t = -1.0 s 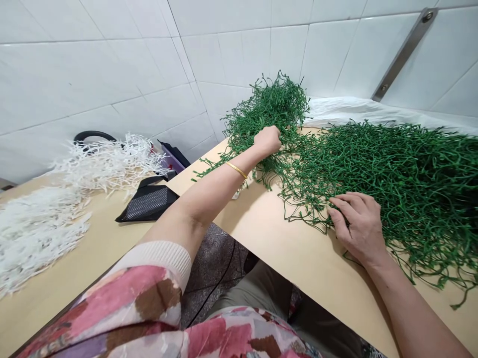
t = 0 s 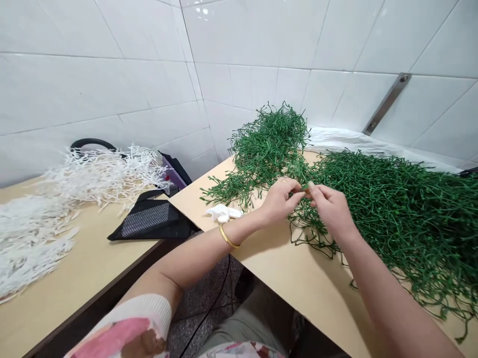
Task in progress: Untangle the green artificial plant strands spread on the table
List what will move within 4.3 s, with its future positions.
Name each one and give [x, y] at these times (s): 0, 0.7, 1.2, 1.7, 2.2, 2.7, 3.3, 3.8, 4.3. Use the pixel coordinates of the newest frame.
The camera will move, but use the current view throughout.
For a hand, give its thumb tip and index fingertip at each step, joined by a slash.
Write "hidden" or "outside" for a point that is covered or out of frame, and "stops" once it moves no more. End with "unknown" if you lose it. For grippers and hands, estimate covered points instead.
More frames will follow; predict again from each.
bunch of green artificial plant strands: [308, 193] [353, 169] [331, 211] [331, 225] [337, 255] [350, 264] [344, 227] [355, 218] [329, 207]
left hand: [303, 193]/[299, 198] [276, 179]/[277, 173] [354, 249]/[347, 263] unknown
right hand: [308, 187]/[306, 198] [368, 167]/[370, 173] [365, 227]/[362, 227] [375, 243]/[366, 248] [402, 249]/[383, 251] [417, 242]/[400, 244] [407, 217]/[400, 226] [416, 254]/[403, 249] [348, 242]/[340, 237]

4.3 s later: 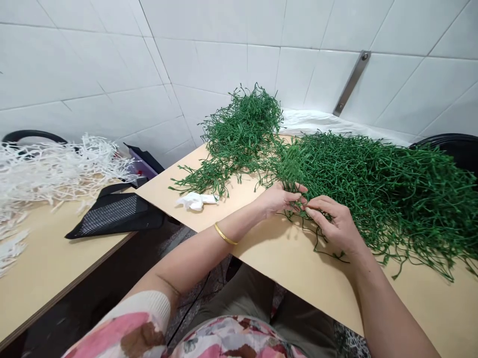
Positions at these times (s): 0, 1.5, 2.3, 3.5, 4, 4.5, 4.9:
bunch of green artificial plant strands: [295, 184] [350, 184] [327, 198] [304, 178] [321, 181] [310, 159] [312, 199]
left hand: [302, 197]/[304, 192] [341, 209]/[341, 215] [320, 191]/[314, 190] [297, 168]/[301, 172] [328, 198]/[330, 186] [284, 154]/[300, 160] [306, 171]/[315, 189]
right hand: [308, 212]/[302, 209] [353, 189]/[340, 195] [354, 187]/[352, 193] [327, 198]/[324, 201] [349, 192]/[347, 194] [315, 204]/[320, 194] [339, 194]/[335, 188]

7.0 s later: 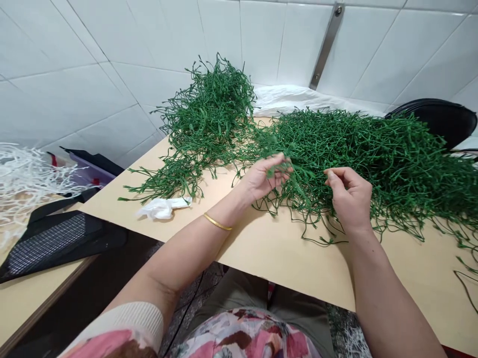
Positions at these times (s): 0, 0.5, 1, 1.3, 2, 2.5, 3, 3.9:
bunch of green artificial plant strands: [295, 181] [297, 186] [297, 176] [304, 181] [299, 195] [297, 203] [297, 199] [292, 194]
left hand: [285, 159]/[288, 163] [301, 187]/[299, 190] [298, 167]/[292, 184] [305, 177]/[295, 182] [300, 188]/[298, 185] [305, 190]/[299, 187] [307, 196]/[300, 192] [299, 184]/[293, 181]
right hand: [330, 174]/[324, 176] [306, 187]/[305, 188] [320, 177]/[319, 179] [317, 181]/[317, 181] [319, 178]/[318, 177] [304, 188]/[300, 188] [302, 189]/[298, 199] [320, 178]/[318, 185]

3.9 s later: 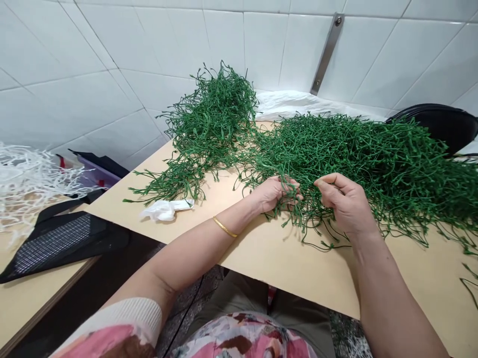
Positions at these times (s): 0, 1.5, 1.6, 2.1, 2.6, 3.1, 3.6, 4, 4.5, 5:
bunch of green artificial plant strands: [293, 197] [302, 190] [307, 185] [302, 190] [292, 178] [294, 171] [297, 173] [293, 172] [299, 182] [312, 182]
left hand: [300, 187]/[295, 184] [318, 179]/[305, 188] [327, 178]/[311, 186] [319, 185]/[305, 188] [303, 166]/[298, 171] [297, 161]/[293, 161] [296, 163]/[293, 160] [304, 171]/[295, 170] [309, 174]/[303, 174] [304, 199]/[269, 196]
right hand: [321, 182]/[319, 188] [312, 184]/[305, 188] [320, 181]/[314, 186] [314, 183]/[312, 192] [385, 163]/[358, 175] [334, 175]/[341, 164] [335, 182]/[327, 183] [347, 178]/[331, 178] [311, 188]/[307, 186] [327, 181]/[320, 185]

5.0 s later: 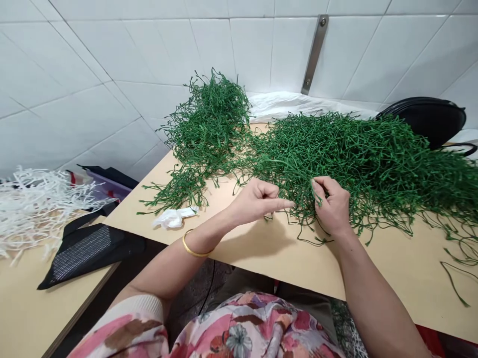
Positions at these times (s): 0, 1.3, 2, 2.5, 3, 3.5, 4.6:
bunch of green artificial plant strands: [300, 187] [282, 182] [289, 199] [299, 195] [298, 184] [298, 186] [300, 190]
left hand: [292, 205]/[262, 203] [279, 240]/[287, 254] [295, 255]/[289, 257] [296, 225]/[295, 229] [298, 182]/[297, 179] [297, 180]/[295, 180] [296, 181]/[304, 176]
right hand: [315, 184]/[310, 187] [307, 196]/[301, 185] [292, 214]/[286, 214] [318, 183]/[319, 176] [308, 187]/[308, 185] [305, 186]/[306, 185] [299, 192]/[298, 184]

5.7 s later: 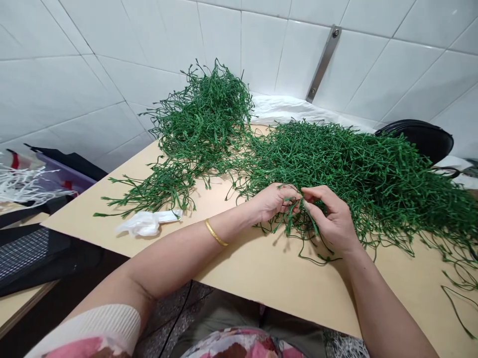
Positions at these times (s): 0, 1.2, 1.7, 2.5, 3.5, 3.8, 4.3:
bunch of green artificial plant strands: [297, 209] [305, 208] [304, 208] [303, 209] [306, 212] stops
left hand: [304, 198]/[297, 196] [309, 200]/[301, 199] [307, 201]/[299, 200] [308, 200]/[304, 205] [311, 206]/[303, 205] [313, 201]/[304, 206] [317, 193]/[308, 209]
right hand: [309, 204]/[300, 194] [316, 195]/[317, 198] [309, 196]/[311, 200] [310, 199]/[308, 198] [313, 194]/[313, 197] [309, 196]/[309, 201] [313, 191]/[317, 196]

